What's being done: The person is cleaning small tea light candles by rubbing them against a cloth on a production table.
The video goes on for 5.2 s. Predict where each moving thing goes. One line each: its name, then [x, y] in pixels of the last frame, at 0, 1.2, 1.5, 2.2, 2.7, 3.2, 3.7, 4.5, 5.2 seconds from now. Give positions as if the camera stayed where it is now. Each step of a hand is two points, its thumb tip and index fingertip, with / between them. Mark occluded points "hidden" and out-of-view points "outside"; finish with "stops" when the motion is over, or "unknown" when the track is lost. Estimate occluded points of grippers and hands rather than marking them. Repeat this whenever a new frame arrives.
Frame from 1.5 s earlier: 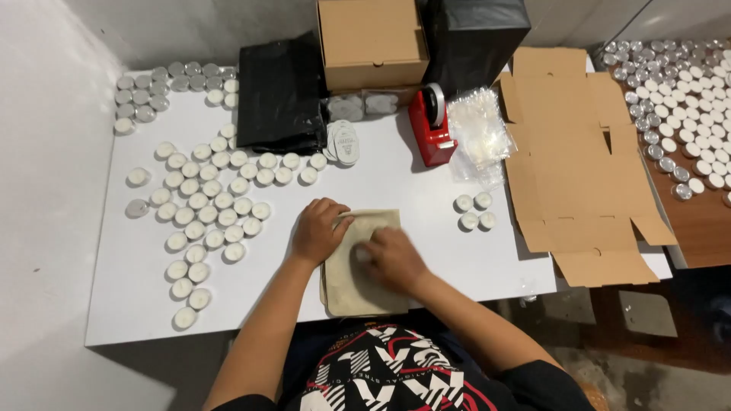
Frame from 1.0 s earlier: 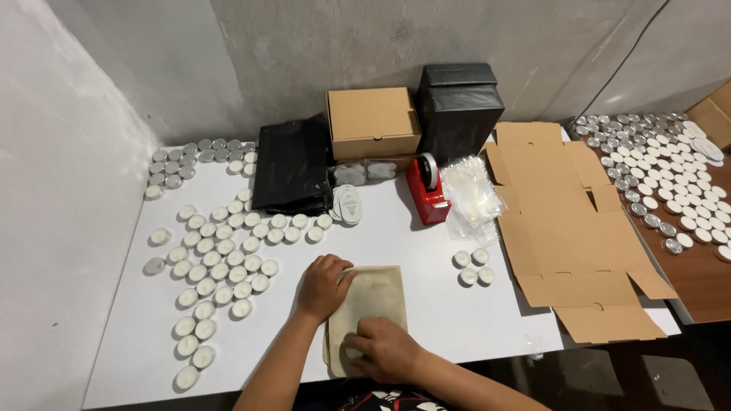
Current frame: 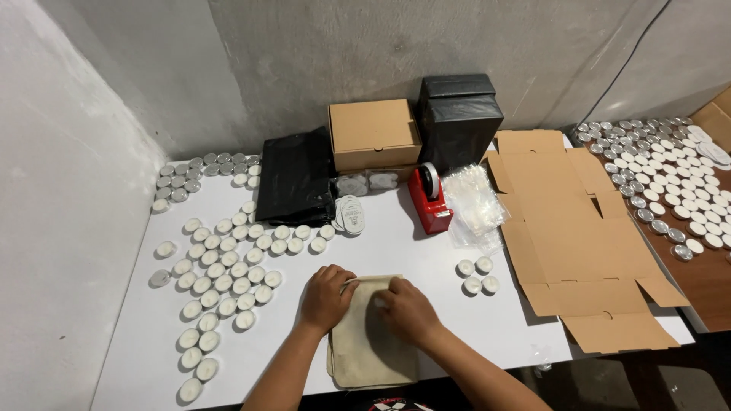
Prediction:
white tea light candle: [380, 301] [375, 308] [382, 299] [372, 314] [377, 327] [369, 352] [375, 322] [364, 323] [370, 328]
right hand: [382, 307]/[380, 298] [375, 313]/[376, 307] [382, 304]/[381, 296] [372, 321]/[369, 310] [372, 332]/[373, 323] [359, 361]/[369, 353] [368, 328]/[372, 320] [360, 330]/[358, 316] [366, 322]/[362, 312]

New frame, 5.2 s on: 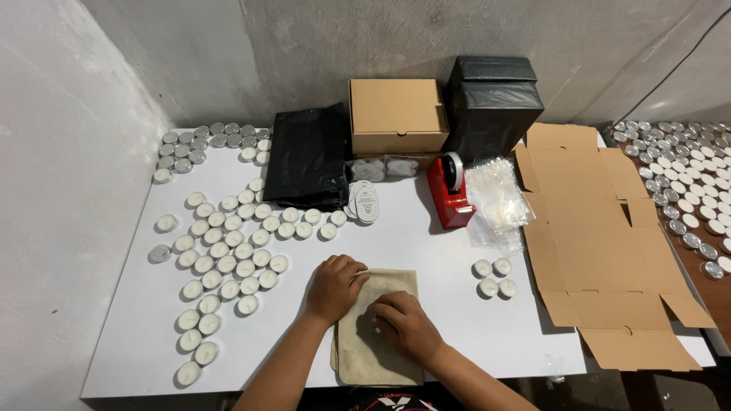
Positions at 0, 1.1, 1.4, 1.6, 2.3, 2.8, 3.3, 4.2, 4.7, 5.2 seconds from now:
white tea light candle: [379, 325] [384, 306] [393, 292] [367, 351] [370, 340] [378, 316] [378, 351] [461, 240] stops
white tea light candle: [328, 231] [328, 231] [328, 231] [328, 231] [328, 231] [328, 231] [328, 231] [328, 231] [325, 241] [373, 309]
left hand: [366, 276]/[364, 271] [366, 275]/[363, 271] [367, 274]/[363, 271] [367, 275]/[363, 272] [368, 275]/[364, 272] [368, 273]/[363, 271] [368, 274]/[364, 271] [365, 274]/[360, 268] [332, 253]/[334, 244] [375, 330]/[377, 289]
right hand: [375, 319]/[373, 308] [378, 316]/[380, 298] [391, 298]/[394, 283] [366, 357]/[365, 342] [371, 345]/[373, 334] [378, 316]/[381, 310] [376, 351]/[372, 345] [387, 319]/[386, 293] stops

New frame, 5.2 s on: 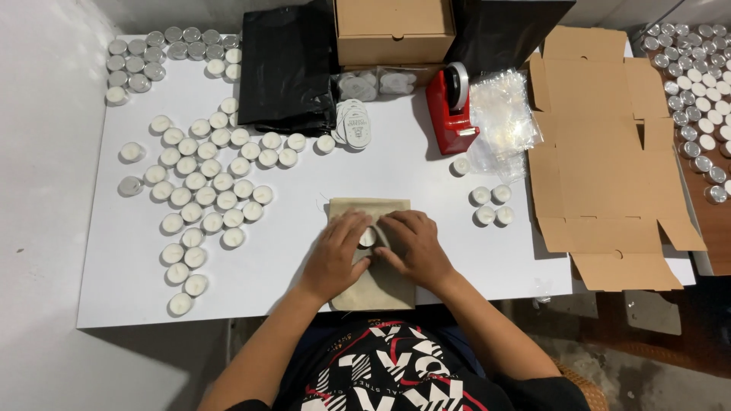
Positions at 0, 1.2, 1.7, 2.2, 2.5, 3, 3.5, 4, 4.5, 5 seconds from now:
white tea light candle: [367, 237] [380, 218] [369, 248] [390, 222] [379, 257] [399, 238] [391, 238] [380, 247] [359, 273] [377, 257]
left hand: [368, 259]/[371, 218] [378, 281]/[351, 215] [374, 282]/[351, 216] [380, 292]/[352, 218] [377, 295]/[350, 220] [378, 299]/[352, 223] [378, 298]/[354, 226] [376, 299]/[355, 226] [370, 294]/[359, 226] [379, 282]/[356, 224]
right hand: [379, 249]/[380, 219] [381, 228]/[383, 214] [371, 256]/[369, 239] [389, 233]/[390, 217] [378, 265]/[375, 248] [397, 244]/[396, 230] [390, 241]/[386, 227] [378, 252]/[375, 236] [359, 280]/[354, 266] [368, 280]/[364, 269]

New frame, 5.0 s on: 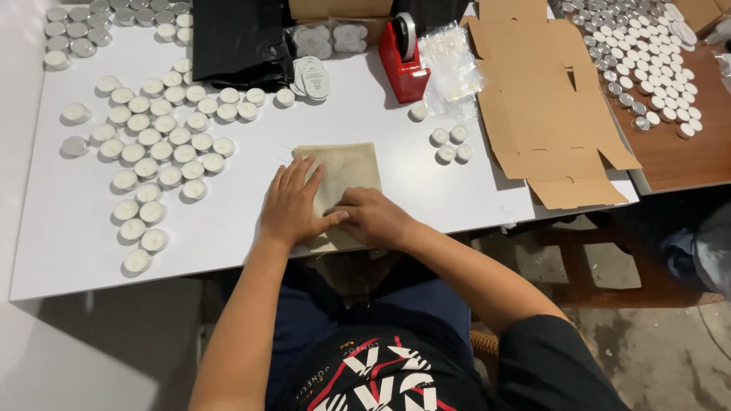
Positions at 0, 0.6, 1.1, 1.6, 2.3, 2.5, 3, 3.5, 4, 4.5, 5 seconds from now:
white tea light candle: [345, 197] [364, 177] [408, 152] [414, 109] stops
white tea light candle: [284, 97] [284, 97] [284, 97] [284, 97] [283, 102] [283, 113] [332, 168] [340, 165] [345, 166] [327, 203] [352, 166]
left hand: [349, 220]/[321, 169] [353, 233]/[322, 170] [354, 234]/[322, 170] [353, 232]/[321, 169] [299, 124]/[296, 105] [288, 127]/[291, 111] [340, 191]/[323, 138] [342, 212]/[319, 148] [348, 220]/[322, 156] [314, 169]/[320, 155] [311, 169]/[315, 152]
right hand: [339, 224]/[334, 214] [366, 185]/[357, 173] [397, 158]/[395, 144] [399, 125]/[401, 109] [346, 194]/[343, 170] [346, 193]/[343, 171] [347, 192]/[347, 167] [342, 174]/[339, 159] [344, 175]/[342, 158] [324, 211]/[323, 199] [348, 172]/[348, 157]

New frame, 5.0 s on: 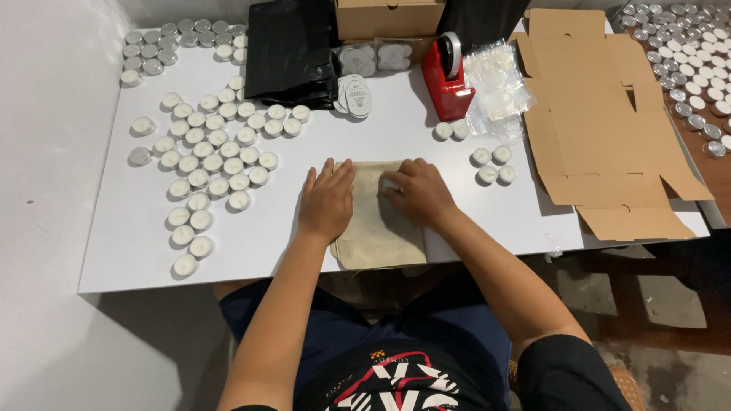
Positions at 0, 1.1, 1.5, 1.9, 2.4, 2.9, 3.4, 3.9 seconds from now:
white tea light candle: [389, 186] [358, 234] [357, 243] [387, 197] [385, 242] [415, 216] [403, 232] [411, 195]
left hand: [349, 187]/[355, 170] [348, 186]/[354, 170] [348, 186]/[354, 170] [360, 188]/[354, 171] [379, 210]/[353, 171] [388, 235]/[355, 171] stops
right hand: [385, 191]/[386, 176] [358, 241]/[353, 227] [360, 239]/[361, 225] [386, 204]/[383, 188] [384, 248]/[379, 233] [413, 223]/[407, 207] [402, 239]/[396, 223] [410, 202]/[404, 188]

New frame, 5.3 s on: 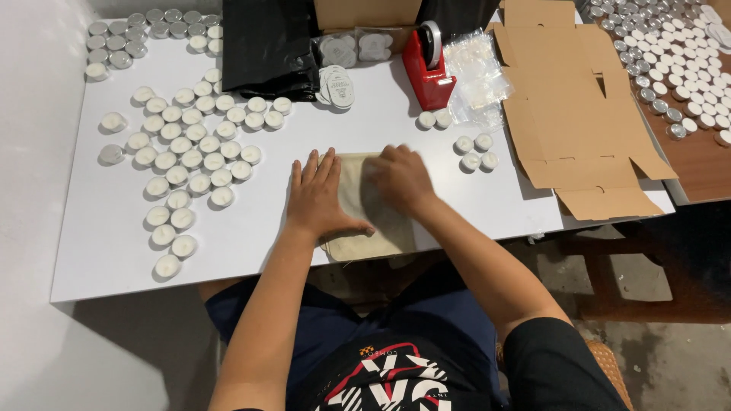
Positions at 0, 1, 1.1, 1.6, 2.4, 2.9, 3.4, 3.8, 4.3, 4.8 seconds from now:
white tea light candle: [372, 171] [410, 116] stops
white tea light candle: [273, 120] [273, 120] [273, 120] [273, 120] [273, 120] [273, 120] [318, 153] [356, 182] [359, 172] hidden
left hand: [372, 230]/[339, 161] [375, 231]/[338, 160] [375, 231]/[338, 161] [375, 232]/[338, 160] [375, 232]/[338, 161] [334, 151]/[318, 139] [293, 147]/[300, 134] [361, 197]/[363, 164] [365, 224]/[333, 164] [360, 231]/[333, 164]
right hand: [372, 175]/[371, 166] [410, 128]/[408, 105] [409, 129]/[410, 105] [418, 141]/[430, 118] [381, 163]/[378, 140] [362, 192]/[355, 161] [362, 192]/[354, 161] [363, 193]/[355, 163] [357, 184]/[356, 167] [343, 221]/[332, 202]

